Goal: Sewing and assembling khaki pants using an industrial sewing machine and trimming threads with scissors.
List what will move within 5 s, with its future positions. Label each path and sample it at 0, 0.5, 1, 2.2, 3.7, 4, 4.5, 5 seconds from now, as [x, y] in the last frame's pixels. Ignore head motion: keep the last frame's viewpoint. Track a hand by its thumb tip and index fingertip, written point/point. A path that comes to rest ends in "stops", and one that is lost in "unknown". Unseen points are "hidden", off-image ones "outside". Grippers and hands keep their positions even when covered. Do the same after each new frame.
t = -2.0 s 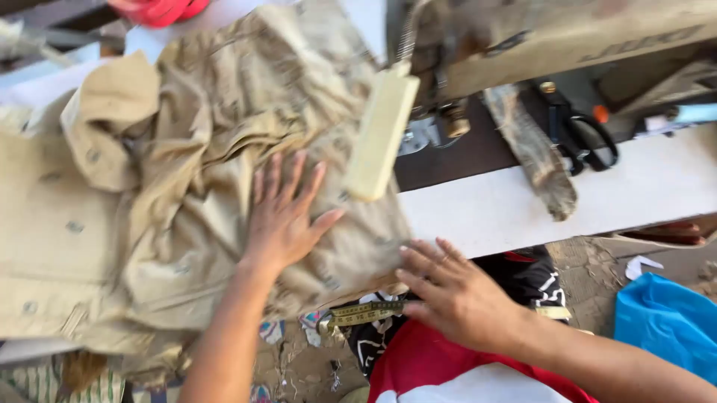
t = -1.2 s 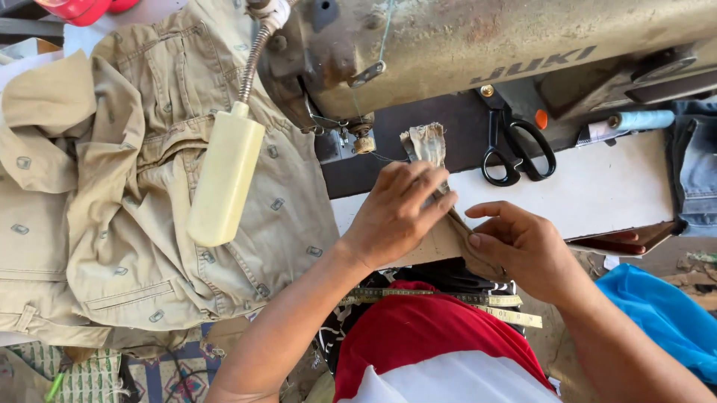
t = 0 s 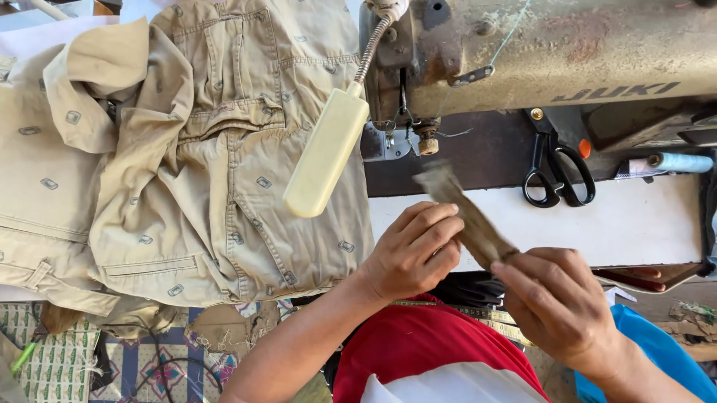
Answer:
khaki fabric fly strip: [475, 227] [509, 276] [470, 221] [400, 296] [332, 216] [328, 202] [323, 214] [315, 220]
left hand: [459, 234]/[447, 250] [491, 295]/[486, 274] [455, 234]/[459, 237] [384, 314]/[369, 310] [351, 252]/[353, 250] [344, 243]/[349, 237] [335, 246]/[330, 216] [326, 259]/[295, 217]
right hand: [508, 278]/[498, 266] [534, 244]/[540, 193] [477, 213]/[475, 196] [469, 267]/[453, 270] [361, 215]/[344, 217] [372, 278]/[357, 273] [338, 265]/[336, 260] [328, 252]/[322, 251]

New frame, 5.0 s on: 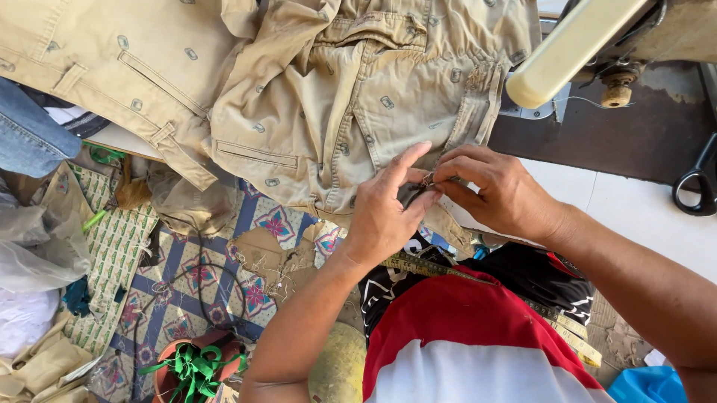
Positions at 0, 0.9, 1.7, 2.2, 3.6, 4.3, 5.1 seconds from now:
khaki fabric fly strip: [462, 137] [446, 141] [413, 153] [409, 158] [489, 163] [499, 165] [508, 169]
left hand: [438, 189]/[428, 135] [419, 212]/[434, 201] [411, 206]/[425, 202] [382, 191]/[385, 182] [435, 192]/[449, 181] [489, 192]/[513, 182] [485, 185]/[486, 176]
right hand: [438, 185]/[434, 181] [457, 163]/[432, 165] [423, 142]/[426, 145] [438, 154]/[427, 151] [486, 174]/[485, 177] [483, 178]/[497, 174] [576, 213]/[638, 141]

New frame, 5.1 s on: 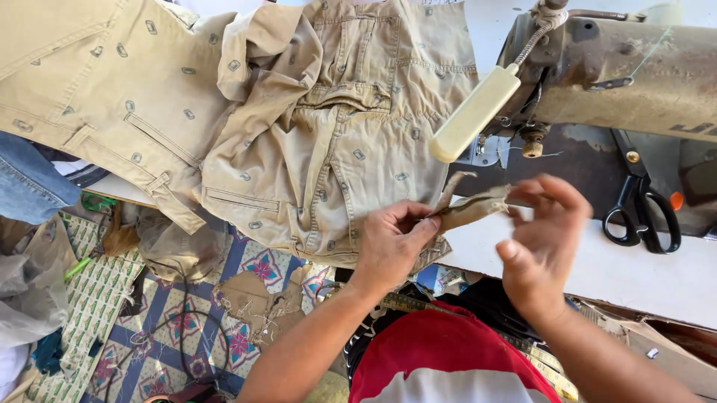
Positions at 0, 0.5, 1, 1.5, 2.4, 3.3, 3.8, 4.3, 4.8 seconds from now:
khaki fabric fly strip: [457, 210] [446, 212] [486, 243] [474, 254] [434, 200] [407, 183] [390, 183] [370, 195] [374, 198]
left hand: [439, 224]/[441, 217] [452, 236]/[455, 226] [472, 275]/[483, 232] [456, 274]/[480, 234] [409, 144]/[419, 145] [380, 237]/[382, 231] [355, 203]/[363, 200] [371, 211]/[356, 176] [363, 209]/[359, 202]
right hand: [503, 245]/[547, 187] [451, 242]/[462, 223] [500, 223]/[508, 219] [500, 229]/[506, 186] [481, 262]/[477, 252] [435, 221]/[421, 223] [381, 200]/[377, 201] [370, 199]/[362, 191] [379, 201]/[374, 195]

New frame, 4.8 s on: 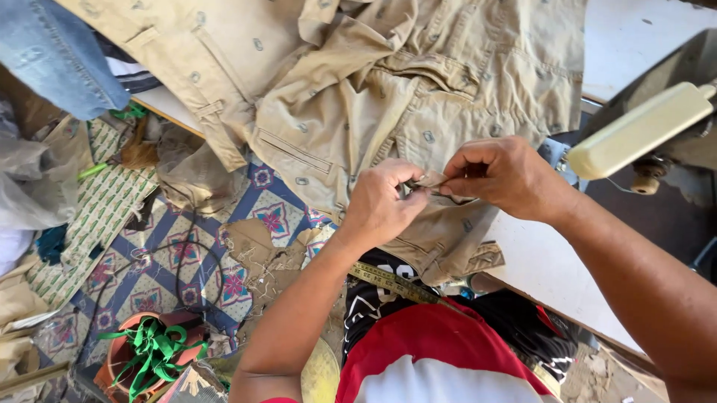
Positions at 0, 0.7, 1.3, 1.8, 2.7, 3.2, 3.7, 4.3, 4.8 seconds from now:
khaki pants half with white pocket linings: [417, 103] [416, 105] [410, 105] [417, 101] [409, 101] [408, 103] [337, 125] [404, 155] [402, 161]
khaki fabric fly strip: [443, 186] [469, 194] [461, 189] [471, 203] [462, 214] [441, 205] hidden hidden hidden
left hand: [426, 193]/[424, 185] [423, 220]/[427, 218] [428, 232]/[431, 221] [453, 285]/[467, 275] [424, 271]/[437, 263] [382, 246]/[382, 238] unknown
right hand: [448, 191]/[445, 183] [447, 233]/[447, 233] [441, 231]/[436, 227] [515, 183]/[492, 182] [499, 197]/[499, 195] [487, 191]/[487, 188] [384, 110]/[391, 110] [500, 286]/[506, 267] [524, 229]/[535, 211]

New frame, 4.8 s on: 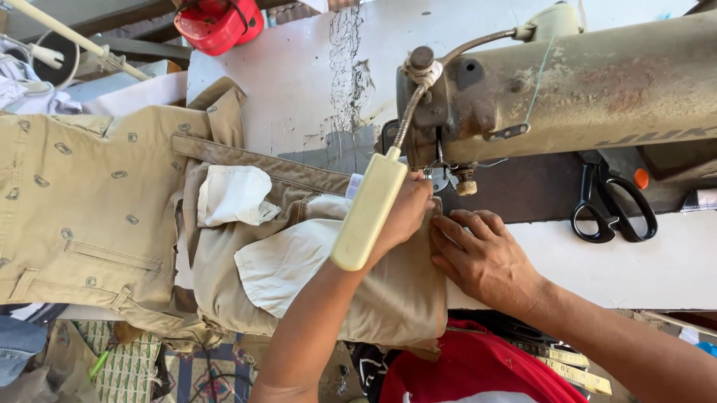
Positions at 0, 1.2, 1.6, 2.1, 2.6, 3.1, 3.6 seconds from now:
left hand: [432, 203]/[420, 200] [429, 203]/[421, 196] [418, 199]/[412, 189] [413, 204]/[405, 193] [386, 193]/[400, 191] [420, 191]/[402, 185] [403, 222]/[421, 203]
right hand: [432, 256]/[430, 235] [440, 205]/[441, 194] [436, 204]/[438, 197] [445, 181]/[448, 174] [520, 187]/[507, 180] [437, 250]/[428, 213] [440, 251]/[429, 210]

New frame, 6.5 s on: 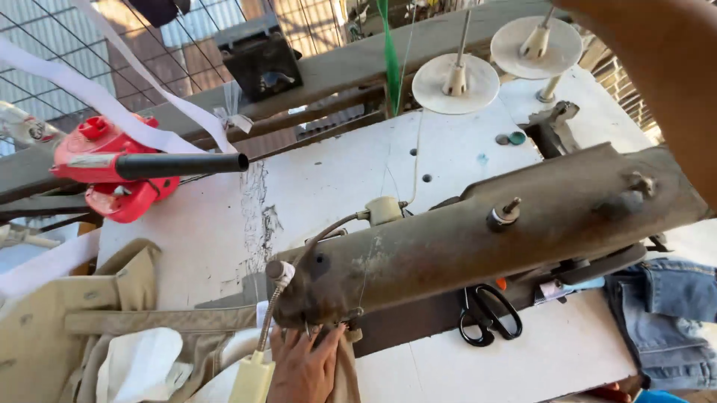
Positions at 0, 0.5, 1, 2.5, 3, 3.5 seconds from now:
khaki pants half with white pocket linings: [207, 360] [200, 370] [138, 402] stops
left hand: [333, 344]/[344, 326] [335, 343]/[344, 321] [631, 195]/outside unknown

